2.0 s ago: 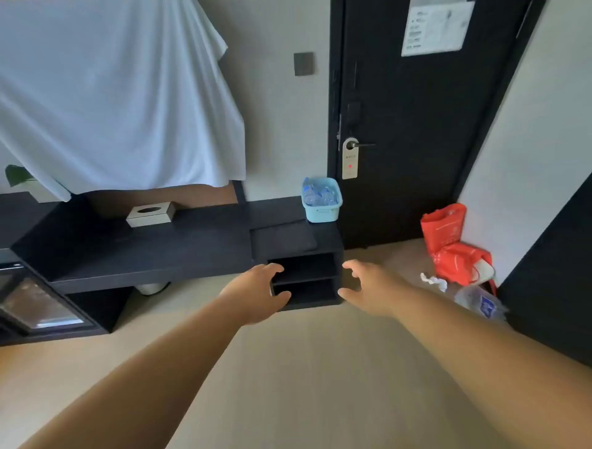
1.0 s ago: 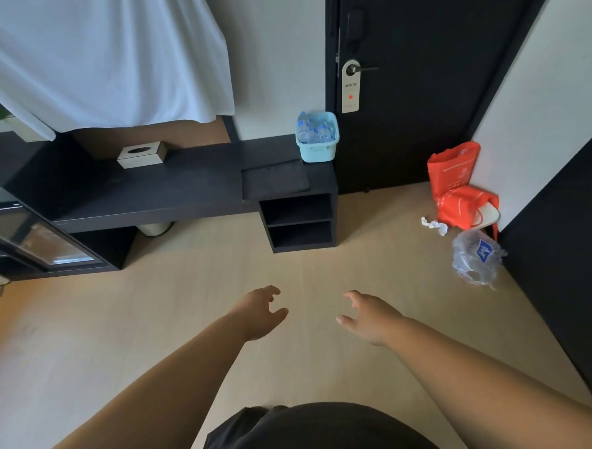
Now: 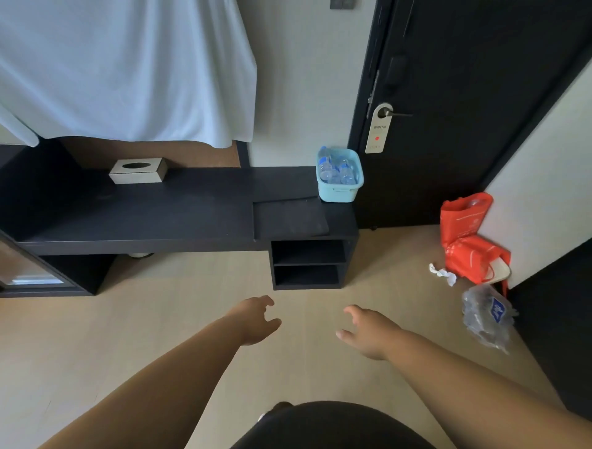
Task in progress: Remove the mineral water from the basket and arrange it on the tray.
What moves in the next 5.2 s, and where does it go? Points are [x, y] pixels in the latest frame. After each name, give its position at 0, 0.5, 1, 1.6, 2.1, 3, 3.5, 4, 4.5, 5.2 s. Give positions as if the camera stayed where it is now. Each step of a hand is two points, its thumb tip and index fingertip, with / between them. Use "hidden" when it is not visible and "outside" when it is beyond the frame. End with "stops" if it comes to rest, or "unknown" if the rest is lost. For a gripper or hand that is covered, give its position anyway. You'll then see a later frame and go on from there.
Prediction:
left hand: [279, 319]/[271, 303] [262, 299]/[256, 287] [289, 259]/[279, 254] [326, 229]/[314, 227] [320, 208]/[310, 208] [293, 179]/[285, 183] [305, 171]/[298, 175] [328, 160]/[320, 166] [329, 161]/[316, 165] [331, 167]/[317, 168]
right hand: [338, 329]/[346, 306] [318, 307]/[327, 289] [336, 263]/[342, 252] [373, 227]/[377, 224] [367, 208]/[371, 207] [329, 182]/[336, 183] [339, 175]/[344, 179] [350, 161]/[354, 164] [343, 163]/[350, 164] [337, 170]/[346, 176]

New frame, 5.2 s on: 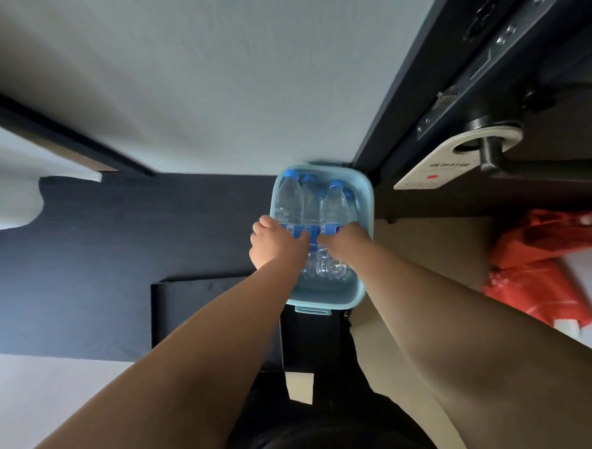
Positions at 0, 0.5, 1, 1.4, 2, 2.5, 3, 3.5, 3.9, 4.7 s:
water bottle with blue cap: [290, 222] [278, 250] [208, 301] [171, 334] [163, 327] [161, 326] [161, 321] stops
water bottle with blue cap: [333, 230] [325, 259] [257, 288] [215, 324] [192, 323] [188, 324] [187, 308] stops
left hand: [303, 230]/[272, 228] [289, 256]/[264, 256] [212, 310]/[201, 310] [173, 340]/[161, 342] [168, 332]/[154, 335] [155, 336]/[144, 330] [151, 307]/[147, 322] [243, 271]/[234, 266] [294, 258]/[288, 257] [318, 234]/[291, 232]
right hand: [318, 237]/[338, 238] [317, 273]/[321, 277] [245, 307]/[250, 300] [199, 342]/[214, 330] [169, 336]/[195, 325] [183, 332]/[200, 331] [205, 315]/[220, 297] [310, 281]/[314, 263] [338, 263]/[342, 247] [326, 236]/[353, 221]

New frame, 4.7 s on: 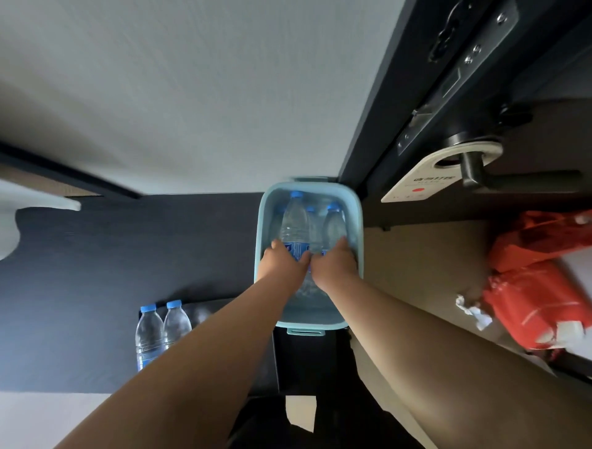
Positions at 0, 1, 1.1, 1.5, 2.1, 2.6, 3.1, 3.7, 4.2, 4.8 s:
water bottle with blue cap: [295, 241] [295, 240] [295, 242] [293, 261] [222, 315] [203, 349] [204, 342] [199, 344] [198, 326] [198, 326]
water bottle with blue cap: [334, 246] [329, 247] [328, 249] [322, 264] [258, 310] [231, 345] [236, 341] [227, 343] [227, 328] [227, 328]
left hand: [307, 251]/[281, 250] [306, 250]/[281, 251] [305, 250]/[283, 254] [304, 266]/[283, 273] [234, 326]/[220, 316] [210, 359]/[192, 348] [214, 352]/[192, 353] [193, 360]/[184, 348] [183, 334]/[183, 332] [259, 322]/[258, 309]
right hand: [316, 253]/[343, 236] [308, 244]/[332, 243] [308, 245]/[331, 243] [306, 261]/[329, 255] [231, 314]/[261, 297] [204, 353]/[235, 332] [210, 348]/[238, 331] [217, 350]/[235, 344] [213, 347]/[228, 333] [315, 319]/[323, 298]

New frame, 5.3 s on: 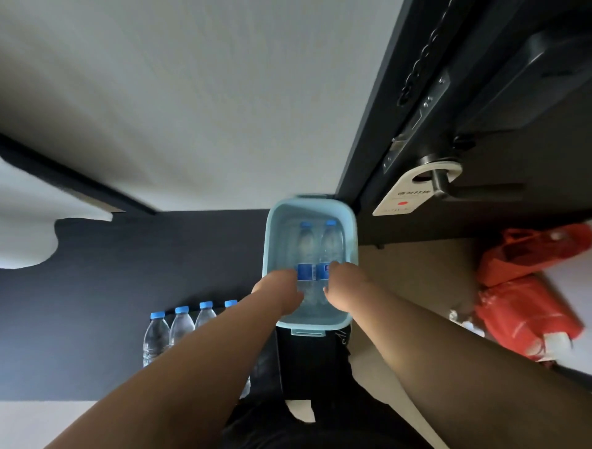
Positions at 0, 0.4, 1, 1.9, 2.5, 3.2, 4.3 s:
water bottle with blue cap: [305, 265] [305, 265] [297, 260] [294, 265] [243, 282] [196, 347] [197, 349]
water bottle with blue cap: [330, 262] [330, 262] [321, 259] [322, 265] [272, 280] [216, 350] [258, 345]
left hand: [297, 289]/[294, 279] [302, 284]/[302, 288] [305, 261]/[291, 269] [301, 267]/[287, 271] [245, 287]/[234, 289] [192, 355]/[186, 350] [200, 361]/[174, 358]
right hand: [329, 286]/[334, 271] [323, 281]/[339, 247] [309, 265]/[328, 262] [308, 266]/[327, 264] [258, 283]/[280, 276] [200, 350]/[225, 338] [254, 350]/[273, 343]

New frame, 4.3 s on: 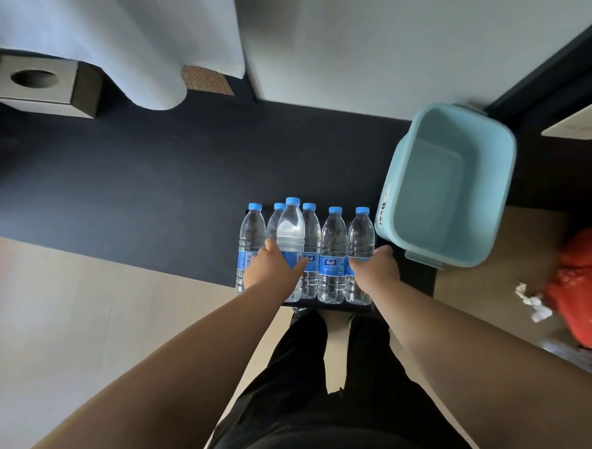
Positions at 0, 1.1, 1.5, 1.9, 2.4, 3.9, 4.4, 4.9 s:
water bottle with blue cap: [290, 249] [292, 250] [292, 250] [292, 250] [292, 250] [292, 250] [292, 250] [279, 157]
left hand: [303, 257]/[274, 250] [257, 262]/[240, 263] [261, 257]/[243, 262] [263, 245]/[242, 261] [261, 249]/[241, 257] [259, 238]/[241, 227] [241, 209]/[238, 225] [252, 236]/[236, 236]
right hand: [353, 261]/[373, 259] [353, 269]/[373, 271] [352, 258]/[370, 265] [351, 239]/[367, 256] [347, 244]/[359, 254] [328, 244]/[349, 225] [289, 199]/[308, 185] [269, 180]/[294, 169]

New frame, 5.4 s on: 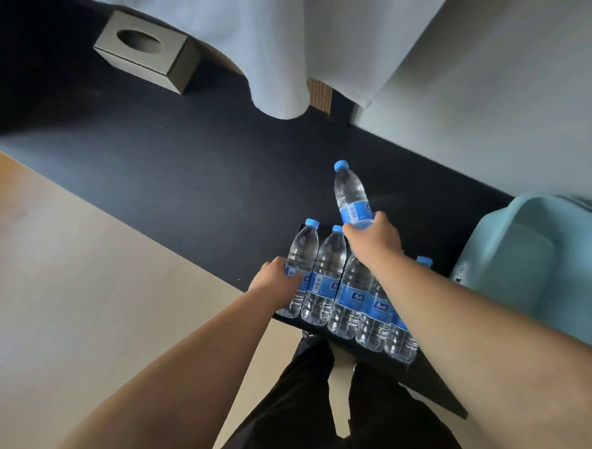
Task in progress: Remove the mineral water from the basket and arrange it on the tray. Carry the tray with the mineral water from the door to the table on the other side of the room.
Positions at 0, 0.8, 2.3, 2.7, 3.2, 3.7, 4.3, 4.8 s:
water bottle with blue cap: [299, 268] [299, 268] [299, 268] [299, 268] [296, 267] [288, 269] [268, 274] [259, 319]
water bottle with blue cap: [325, 277] [325, 277] [325, 277] [325, 277] [323, 274] [315, 274] [301, 277] [299, 322]
water bottle with blue cap: [351, 293] [351, 293] [351, 293] [351, 293] [358, 289] [354, 285] [356, 279] [358, 298]
water bottle with blue cap: [377, 308] [377, 308] [377, 308] [377, 308] [383, 299] [384, 294] [396, 288] [406, 303]
water bottle with blue cap: [354, 206] [346, 280] [339, 281] [339, 281] [343, 275] [337, 271] [332, 268] [328, 297]
water bottle with blue cap: [406, 317] [406, 317] [406, 317] [406, 317] [416, 310] [418, 305] [446, 301] [469, 313]
left hand: [300, 269]/[289, 266] [297, 291]/[284, 277] [312, 269]/[285, 271] [317, 261]/[286, 268] [325, 266]/[289, 266] [310, 268]/[278, 266] [301, 269]/[263, 261] [299, 324]/[266, 311]
right hand: [346, 226]/[365, 225] [331, 297]/[354, 301] [405, 296]/[414, 309] [405, 289]/[413, 306] [405, 295]/[424, 307] [404, 290]/[409, 293] [425, 274]/[434, 280] [437, 286]/[446, 276]

